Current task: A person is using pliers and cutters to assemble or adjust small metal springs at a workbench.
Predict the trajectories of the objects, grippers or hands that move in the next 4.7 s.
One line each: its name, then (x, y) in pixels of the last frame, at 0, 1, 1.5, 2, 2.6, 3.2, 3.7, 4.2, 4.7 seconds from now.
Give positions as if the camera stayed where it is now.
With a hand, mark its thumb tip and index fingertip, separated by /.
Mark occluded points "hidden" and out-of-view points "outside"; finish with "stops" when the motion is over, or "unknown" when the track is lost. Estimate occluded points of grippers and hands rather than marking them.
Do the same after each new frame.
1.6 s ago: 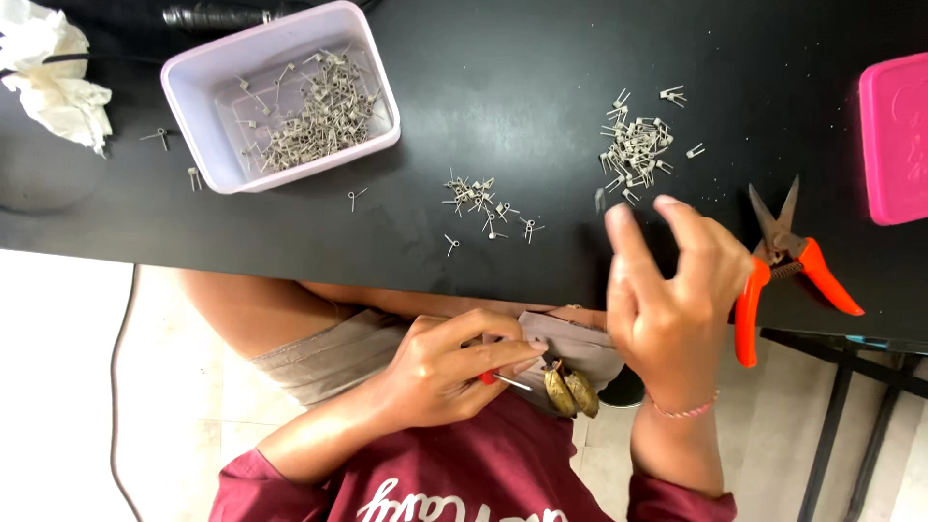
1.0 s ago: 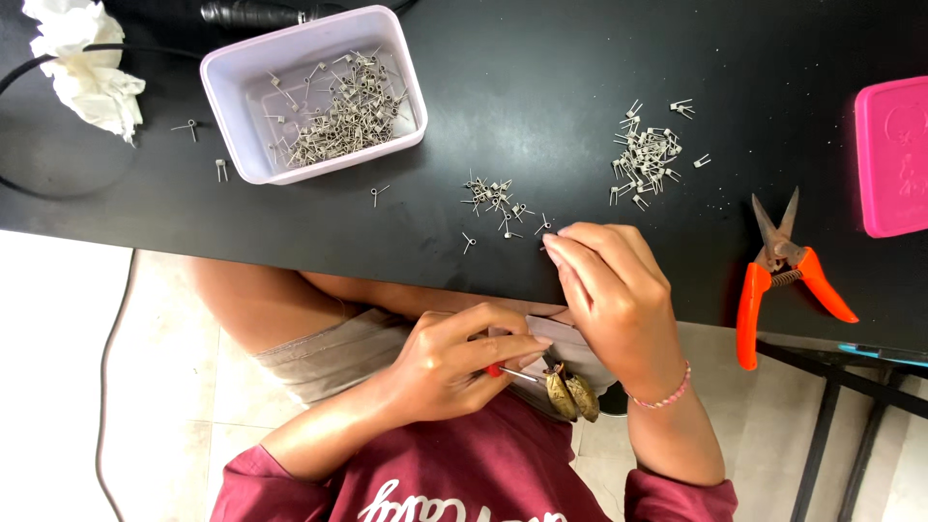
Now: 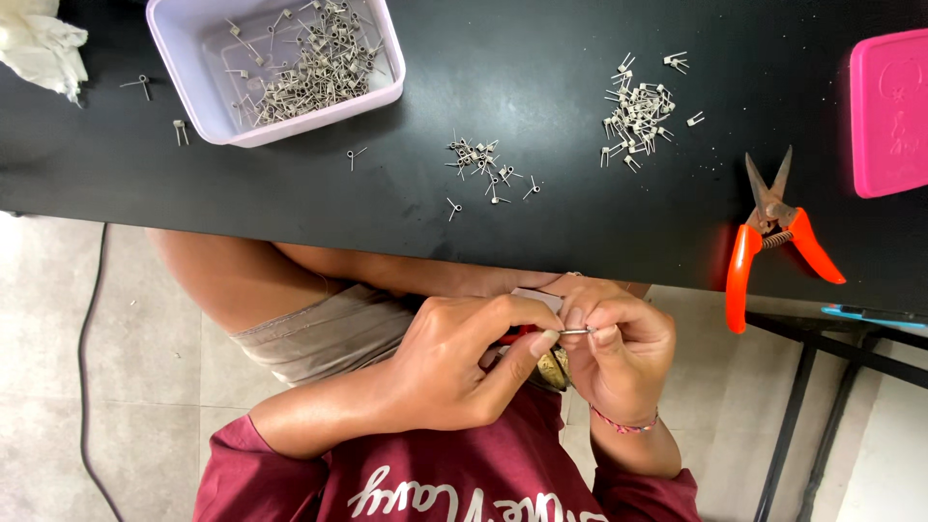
red and black screwdriver: (522, 334) (509, 318) (503, 329) (484, 309) (500, 303) (476, 317) stops
yellow-handled pliers: (551, 367) (588, 376) (608, 381) (598, 360) (595, 358) (587, 359) (585, 357) (581, 359) (577, 358)
small metal torsion spring: (584, 331) (573, 312) (579, 318) (563, 293) (564, 288) (555, 298) (553, 300) stops
left hand: (545, 335)/(548, 328) (556, 310)/(560, 324) (561, 319)/(560, 330) (536, 296)/(548, 301) (541, 297)/(551, 257) (524, 309)/(533, 314) (522, 306)/(550, 301) (524, 307)/(547, 306) (522, 306)/(536, 319)
right hand: (600, 333)/(588, 325) (536, 345)/(549, 337) (605, 391)/(602, 343) (605, 369)/(623, 354) (592, 367)/(615, 356) (596, 368)/(614, 352) (589, 364)/(609, 356) (581, 370)/(606, 357) (588, 372)/(600, 360)

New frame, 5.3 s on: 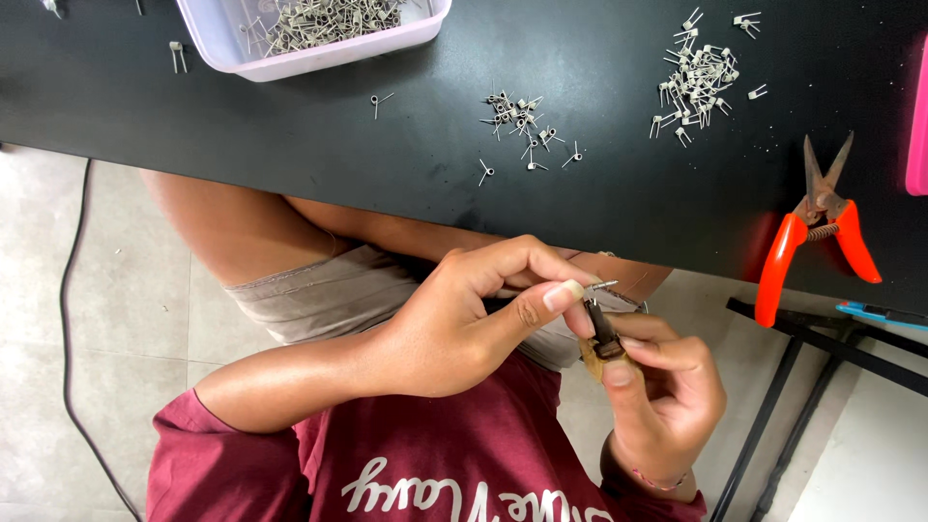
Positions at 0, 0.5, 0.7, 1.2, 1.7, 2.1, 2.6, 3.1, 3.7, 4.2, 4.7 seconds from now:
red and black screwdriver: (513, 302) (528, 283) (529, 282) (530, 277) (528, 313) (541, 312) (525, 302) (533, 291) (545, 302) (528, 293) (532, 296)
small metal torsion spring: (590, 291) (597, 273) (598, 273) (593, 278) (593, 306) (598, 313) (596, 298) (597, 288) (607, 300) stops
left hand: (568, 291)/(585, 296) (580, 275)/(594, 253) (569, 268)/(594, 255) (572, 273)/(587, 257) (556, 290)/(600, 306) (580, 330)/(589, 297) (569, 295)/(601, 291) (569, 295)/(589, 275) (593, 318)/(600, 279) (575, 288)/(595, 265) (581, 296)/(604, 286)
right hand: (612, 359)/(630, 353) (609, 362)/(639, 362) (608, 367)/(638, 367) (613, 370)/(645, 371) (620, 370)/(650, 363) (621, 373)/(652, 366) (620, 362)/(647, 353) (617, 368)/(649, 362) (621, 367)/(652, 361) (620, 359)/(650, 356) (623, 366)/(654, 362)

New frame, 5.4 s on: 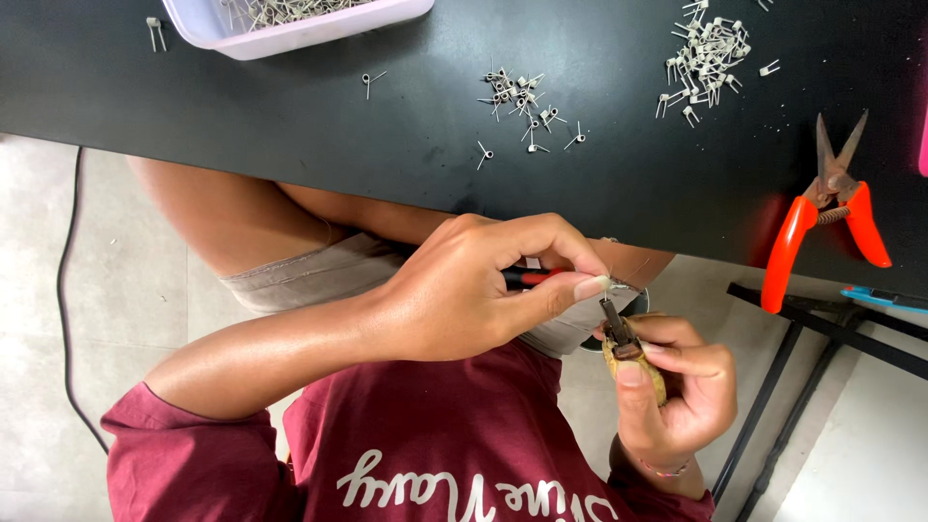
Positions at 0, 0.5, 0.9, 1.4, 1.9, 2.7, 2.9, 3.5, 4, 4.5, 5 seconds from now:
red and black screwdriver: (532, 278) (549, 303) (533, 343) (521, 376) (521, 357) (516, 352) (506, 347) (490, 337) (497, 304) (508, 294) (511, 295)
yellow-handled pliers: (626, 352) (627, 374) (641, 371) (626, 415) (601, 399) (621, 392) (626, 363) (605, 367) stops
small metal torsion spring: (608, 289) (613, 316) (603, 359) (560, 400) (550, 382) (556, 388) (562, 370) (574, 364) (592, 322) (598, 307) (606, 302)
left hand: (593, 281)/(593, 283) (570, 297)/(592, 311) (596, 383)/(592, 359) (556, 393)/(553, 385) (543, 359)/(549, 377) (547, 385)/(559, 385) (542, 352)/(559, 331) (554, 375)/(540, 379) (568, 315)/(573, 317) (572, 300)/(565, 310) (579, 297)/(573, 309)
right hand: (628, 366)/(656, 358) (645, 389)/(665, 377) (669, 387)/(673, 362) (644, 442)/(656, 406) (601, 416)/(608, 391) (622, 412)/(637, 391) (617, 392)/(632, 366) (612, 386)/(625, 364) (607, 383)/(631, 367) stops

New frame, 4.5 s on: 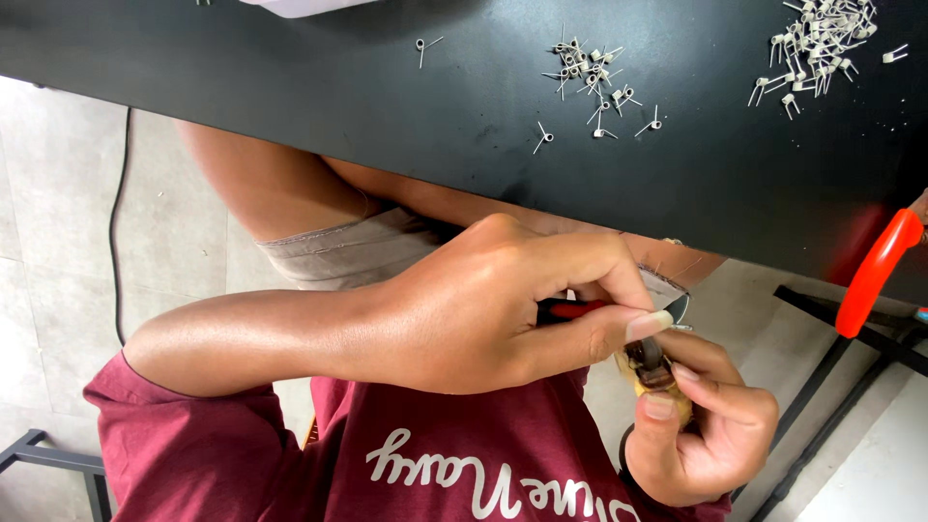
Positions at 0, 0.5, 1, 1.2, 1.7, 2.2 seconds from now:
red and black screwdriver: (571, 309) (576, 310) (582, 319) (571, 330) (527, 373) (556, 409)
yellow-handled pliers: (655, 374) (654, 378) (661, 378) (642, 392) (690, 432) outside
small metal torsion spring: (666, 325) (676, 320) (674, 331) (659, 351) hidden hidden
left hand: (650, 325)/(636, 333) (660, 324)/(647, 333) (654, 337)/(632, 336) (642, 344)/(629, 348) (572, 453)/(620, 413) (576, 504)/(577, 451)
right hand: (664, 403)/(698, 390) (659, 404)/(695, 393) (663, 398)/(702, 383) (674, 405)/(692, 379) (753, 460)/(720, 394) (590, 481)/(607, 484)

